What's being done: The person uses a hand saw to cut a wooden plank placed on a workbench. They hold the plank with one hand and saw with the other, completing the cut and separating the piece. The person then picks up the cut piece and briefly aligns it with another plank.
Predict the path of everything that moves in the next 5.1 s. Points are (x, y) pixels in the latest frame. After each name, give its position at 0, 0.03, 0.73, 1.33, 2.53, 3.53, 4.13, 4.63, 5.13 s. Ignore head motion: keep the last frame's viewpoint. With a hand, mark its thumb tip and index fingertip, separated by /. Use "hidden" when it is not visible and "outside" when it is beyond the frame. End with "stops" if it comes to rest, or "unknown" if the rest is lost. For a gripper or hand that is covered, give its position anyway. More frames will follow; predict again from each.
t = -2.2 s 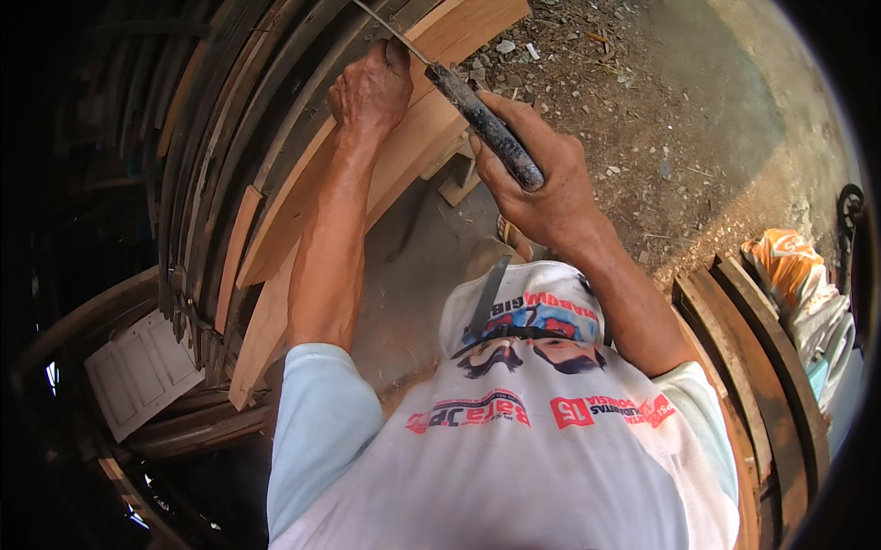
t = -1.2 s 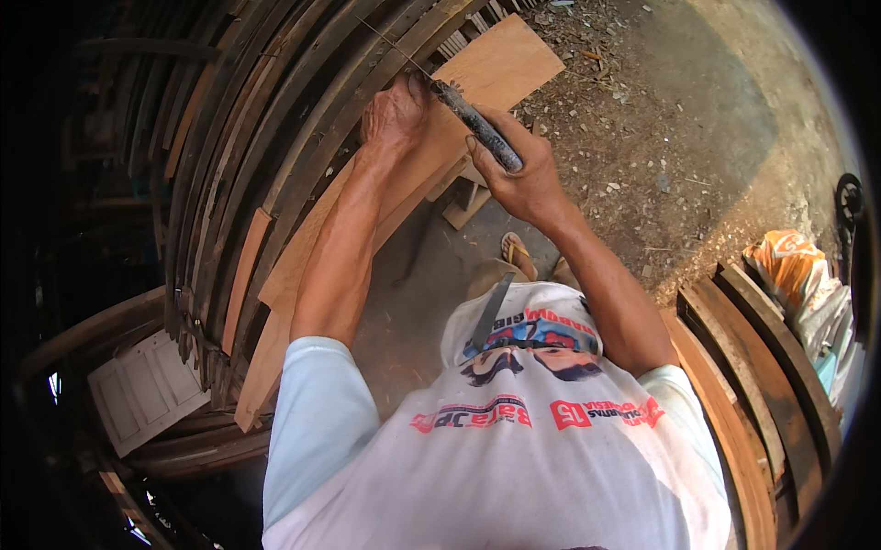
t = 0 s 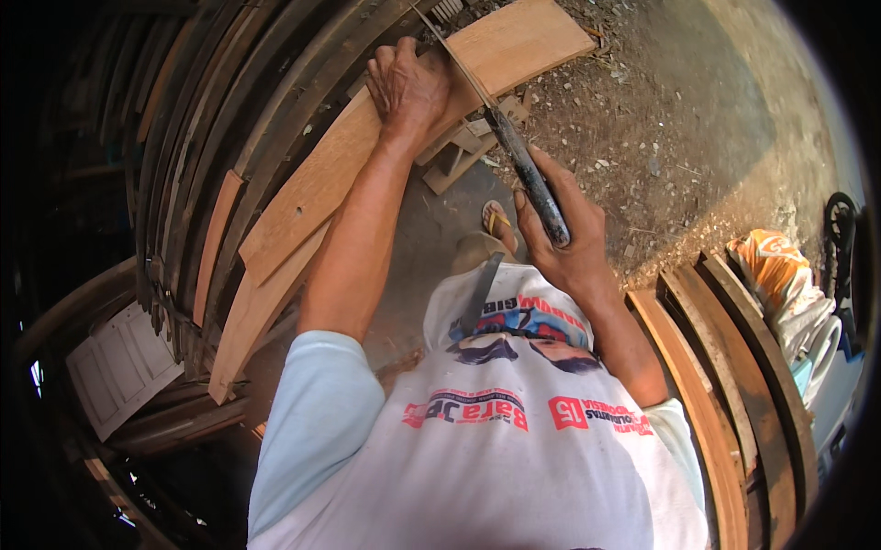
hand saw with dark handle: (493, 114) (493, 115) (484, 84) (505, 118) (501, 115) (518, 148) (491, 95) (522, 156) (516, 149)
light wooden plank with knot hole: (363, 137) (363, 137) (360, 129) (358, 121) (349, 126) (354, 133) stops
left hand: (436, 61)/(416, 48) (435, 63)/(416, 49) (441, 48)/(414, 46) (442, 45)/(416, 43) (436, 42)/(407, 47) (440, 45)/(412, 50) stops
right hand: (523, 204)/(537, 152) (524, 207)/(537, 155) (505, 157)/(513, 110) (523, 195)/(533, 150) (525, 197)/(535, 150) (536, 222)/(551, 173) (511, 172)/(520, 126) (545, 231)/(561, 191) (536, 223)/(551, 180)

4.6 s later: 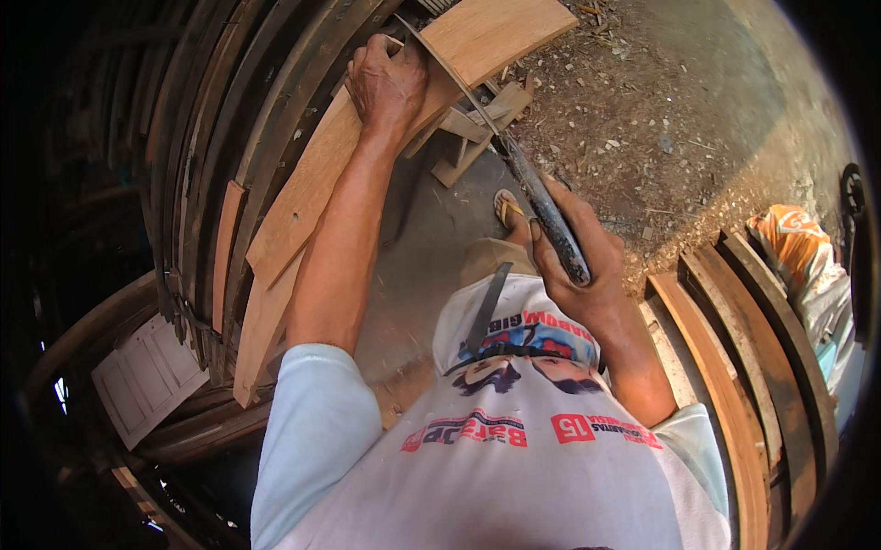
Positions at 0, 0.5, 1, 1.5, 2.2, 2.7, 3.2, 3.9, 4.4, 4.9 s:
hand saw with dark handle: (501, 143) (495, 136) (458, 74) (488, 112) (520, 168) (511, 139) (521, 130) (477, 89) (491, 111) (509, 130)
left hand: (418, 42)/(393, 50) (421, 42)/(396, 48) (423, 41)/(397, 46) (418, 45)/(396, 47) (414, 39)/(388, 54) (412, 28)/(389, 41) (410, 29)/(388, 39) (409, 31)/(387, 41) (404, 36)/(385, 44) (398, 36)/(382, 45)
right hand: (535, 222)/(547, 177) (526, 214)/(536, 166) (485, 148)/(488, 99) (524, 200)/(531, 150) (556, 248)/(565, 204) (543, 217)/(554, 172) (558, 204)/(566, 159) (523, 175)/(528, 124) (532, 187)/(536, 138) (545, 209)/(552, 164)

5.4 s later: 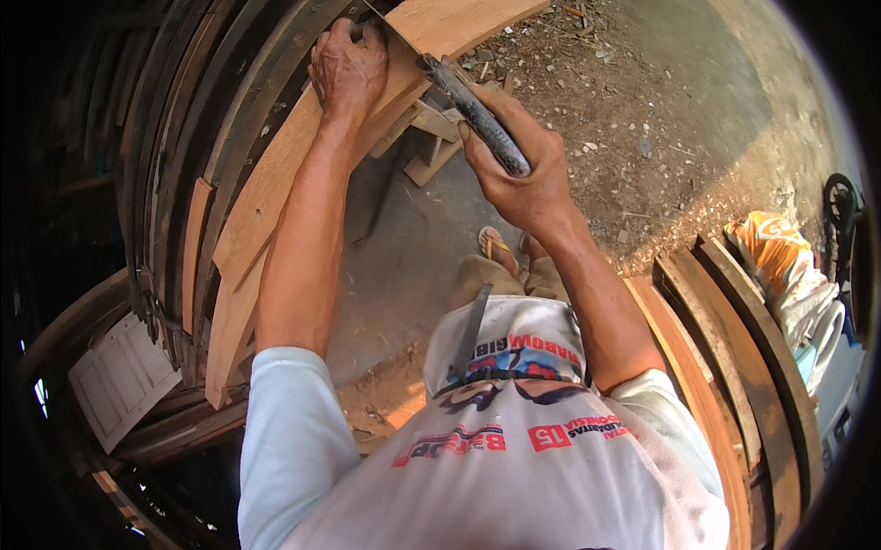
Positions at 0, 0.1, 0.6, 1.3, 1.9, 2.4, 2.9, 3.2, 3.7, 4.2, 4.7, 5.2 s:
hand saw with dark handle: (431, 67) (434, 70) (469, 120) (427, 57) (477, 138) (427, 53) (438, 85) (420, 44) (457, 93) (524, 159) (457, 74) (427, 44)
light wooden plank with knot hole: (304, 124) (307, 126) (305, 136) (312, 123) (312, 130) (314, 121) (309, 128) (316, 115) (321, 127) (332, 124) stops
right hand: (469, 142)/(470, 92) (470, 145)/(471, 97) (510, 202)/(517, 156) (465, 136)/(467, 95) (509, 223)/(520, 174) (462, 126)/(464, 87) (474, 159)/(479, 112) (454, 112)/(455, 69) (497, 163)/(506, 124) (555, 242)/(559, 204) (503, 136)/(503, 99) (458, 96)/(463, 63)

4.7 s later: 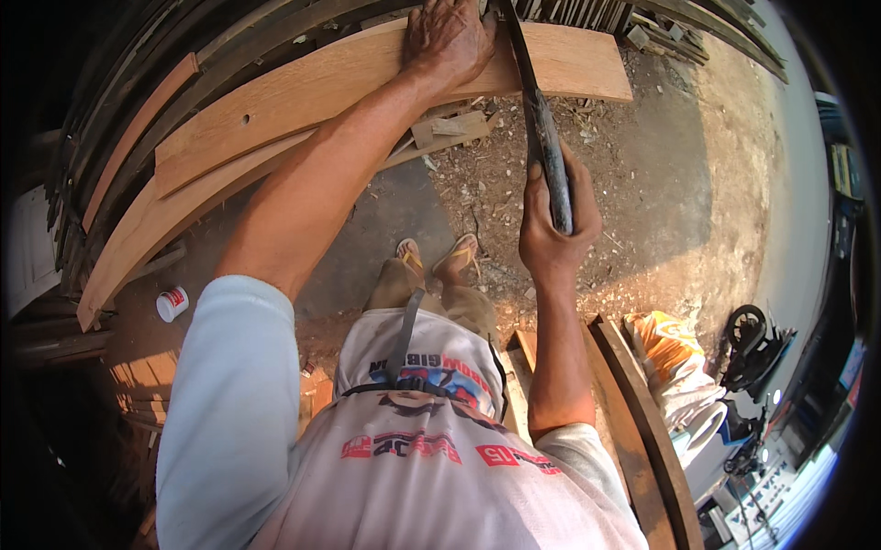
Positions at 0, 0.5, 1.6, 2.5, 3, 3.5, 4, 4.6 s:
hand saw with dark handle: (534, 99) (532, 62) (538, 55) (541, 82) (528, 50) (541, 113) (540, 222) (525, 131)
left hand: (489, 17)/(469, 12) (491, 18)/(466, 13) (499, 22)/(479, 16) (485, 20)/(468, 12) (493, 14)/(478, 6) (494, 21)/(471, 15) (478, 8)/(450, 12) (476, 8)/(446, 9)
right hand: (541, 168)/(556, 140) (529, 117)/(545, 94) (546, 118)/(555, 100) (543, 144)/(557, 122) (537, 95)/(548, 84) (539, 178)/(559, 150) (534, 293)/(563, 263) (512, 202)/(545, 169)

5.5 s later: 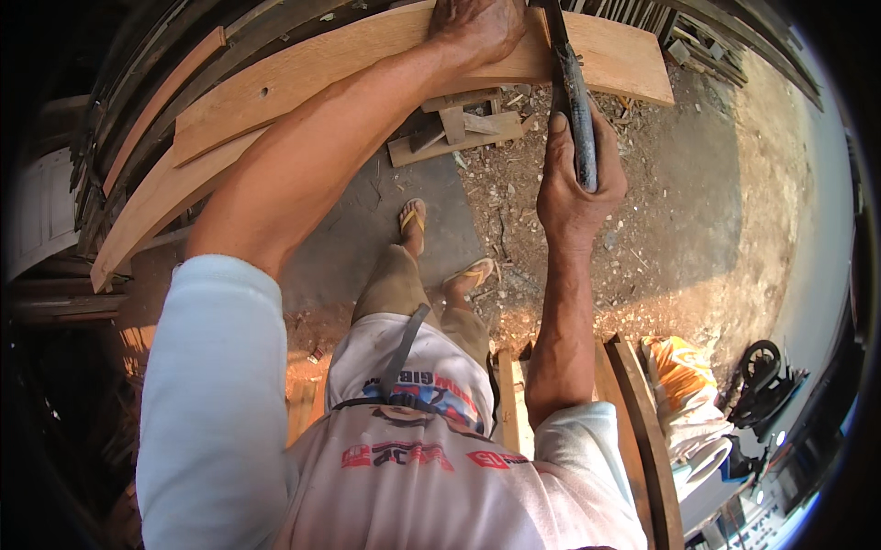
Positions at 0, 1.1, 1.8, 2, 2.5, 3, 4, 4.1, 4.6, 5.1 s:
hand saw with dark handle: (566, 62) (576, 160) (572, 134) (635, 199) (560, 213) (575, 160) (570, 74) (574, 145) (578, 150) (577, 56)
light wooden plank with knot hole: (392, 41) (388, 47) (389, 64) (394, 63) (395, 63) (397, 41) (399, 43) (393, 46) (396, 47) (407, 38)
left hand: outside outside (529, 16)/(511, 11) (527, 14)/(507, 9) (530, 4)/(507, 11) outside outside outside outside/(501, 2) outside/(504, 1)
right hand: (557, 130)/(578, 106) (571, 219)/(590, 191) (558, 222)/(590, 196) (592, 298)/(631, 266) (543, 295)/(575, 267) (561, 237)/(592, 210) (570, 152)/(588, 131) (572, 214)/(593, 190) (580, 218)/(601, 192) (574, 142)/(592, 120)

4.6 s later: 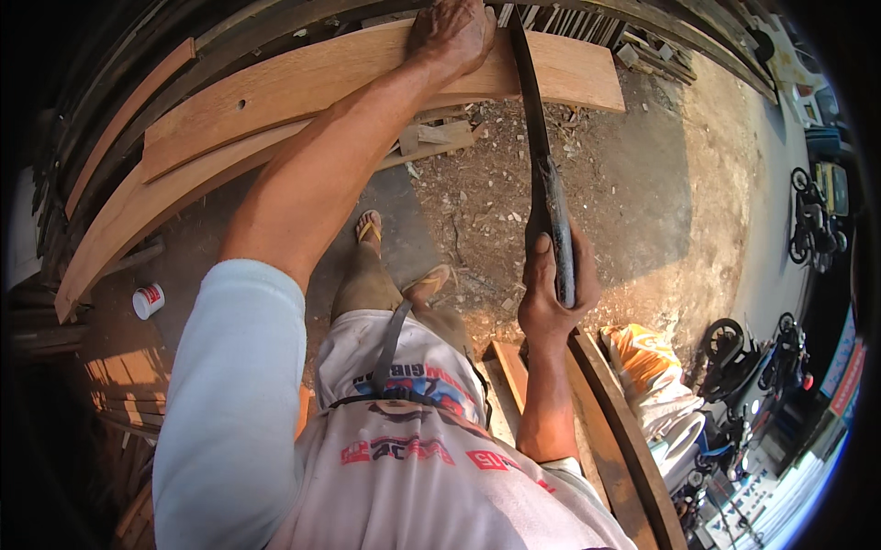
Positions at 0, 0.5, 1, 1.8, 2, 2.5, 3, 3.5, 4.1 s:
hand saw with dark handle: (544, 162) (544, 77) (528, 129) (540, 176) (542, 122) (539, 141) (534, 88) (689, 159) outside
light wooden plank with knot hole: (373, 60) (385, 53) (364, 56) (370, 52) (382, 50) (373, 59) (380, 57) (361, 80) (343, 89)
left hand: (493, 9)/(475, 22) (498, 9)/(478, 22) (485, 11)/(468, 20) (485, 7)/(467, 16) (492, 6)/(473, 14) (498, 15)/(481, 21) (500, 14)/(484, 25) (501, 25)/(480, 29) (457, 47)/(449, 23)
right hand: (546, 221)/(563, 199) (539, 155)/(556, 135) (535, 199)/(553, 176) (532, 240)/(557, 213) (536, 209)/(557, 186) (527, 210)/(547, 189) (530, 153)/(549, 133) (635, 341)/(655, 268) outside

